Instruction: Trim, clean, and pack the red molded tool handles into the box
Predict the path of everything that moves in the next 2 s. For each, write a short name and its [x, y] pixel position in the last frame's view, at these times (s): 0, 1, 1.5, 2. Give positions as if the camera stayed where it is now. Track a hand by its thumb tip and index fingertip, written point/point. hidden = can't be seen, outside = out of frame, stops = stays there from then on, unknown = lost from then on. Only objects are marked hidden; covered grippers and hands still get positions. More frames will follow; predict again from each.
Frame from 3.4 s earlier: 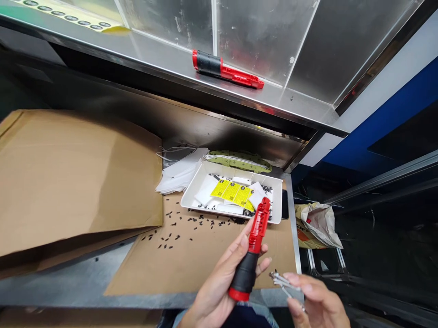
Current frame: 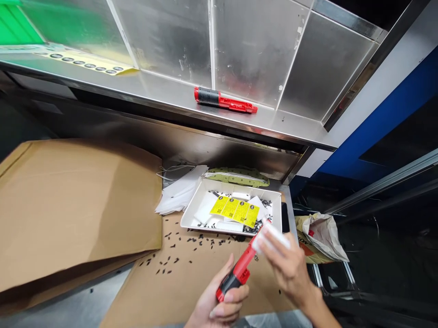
red and black tool handle: [244, 262] [244, 254] [245, 250] [249, 258]
white wiping cloth: [270, 239] [260, 276] [300, 244] [260, 268]
right hand: [269, 264]/[252, 249] [266, 281]/[260, 258] [295, 258]/[292, 236] [275, 272]/[262, 254]

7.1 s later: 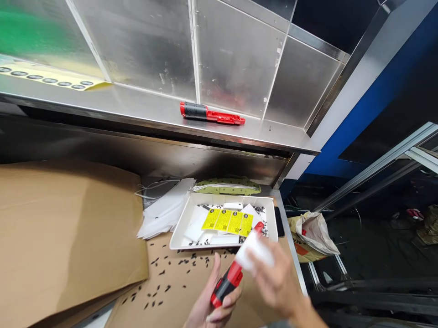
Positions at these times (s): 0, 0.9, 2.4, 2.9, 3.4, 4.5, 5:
red and black tool handle: [237, 267] [250, 300] outside outside outside outside outside
white wiping cloth: [254, 251] [262, 219] [263, 215] stops
left hand: [217, 259]/[227, 292] [235, 280]/outside outside outside outside outside outside
right hand: [260, 262]/[249, 245] [262, 234]/[259, 218] unknown

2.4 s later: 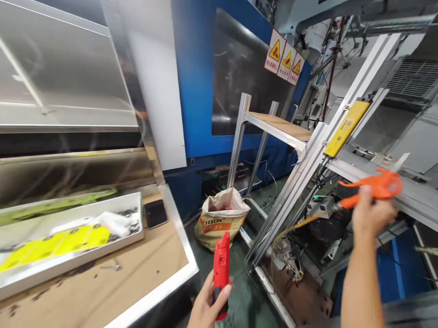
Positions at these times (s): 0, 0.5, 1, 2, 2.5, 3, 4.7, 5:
red and black tool handle: [221, 276] [238, 252] [256, 273] [250, 279] [248, 287] [246, 291] outside outside
orange air blow gun: [375, 188] hidden hidden [309, 322] [314, 316] outside [325, 184] [324, 186]
left hand: [228, 284]/[224, 266] [242, 257]/[238, 245] [246, 279]/[247, 292] [247, 301]/[247, 283] [238, 303]/[242, 280] [241, 289]/[243, 270] outside/[211, 312] outside/[200, 322]

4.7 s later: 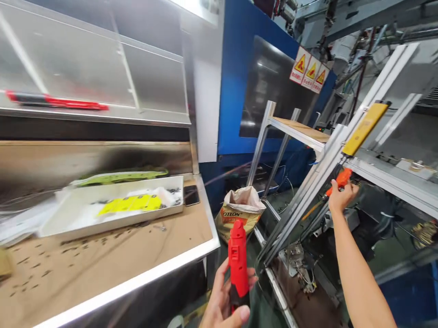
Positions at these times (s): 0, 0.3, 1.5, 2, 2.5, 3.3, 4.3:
red and black tool handle: [238, 272] [229, 274] hidden hidden [95, 200] [104, 193] [139, 233]
white protective sleeve: hidden hidden outside [8, 225] [61, 194] [89, 186] [138, 228]
left hand: [245, 305]/[233, 260] [234, 313]/[225, 263] outside [12, 214]/[6, 215] [87, 195]/[82, 202] [99, 196]/[101, 203] [138, 228]/[144, 225]
right hand: [335, 179]/[343, 177] [318, 202]/[327, 198] unknown

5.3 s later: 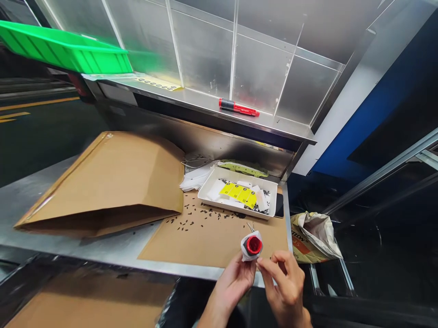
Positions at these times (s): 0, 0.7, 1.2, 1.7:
red and black tool handle: [252, 246] [252, 250] [253, 253] [234, 259]
white protective sleeve: [250, 246] [254, 246] [253, 251] [234, 259]
right hand: [265, 262]/[258, 263] [265, 260]/[258, 261] [278, 267]/[272, 271] [276, 253]/[269, 241]

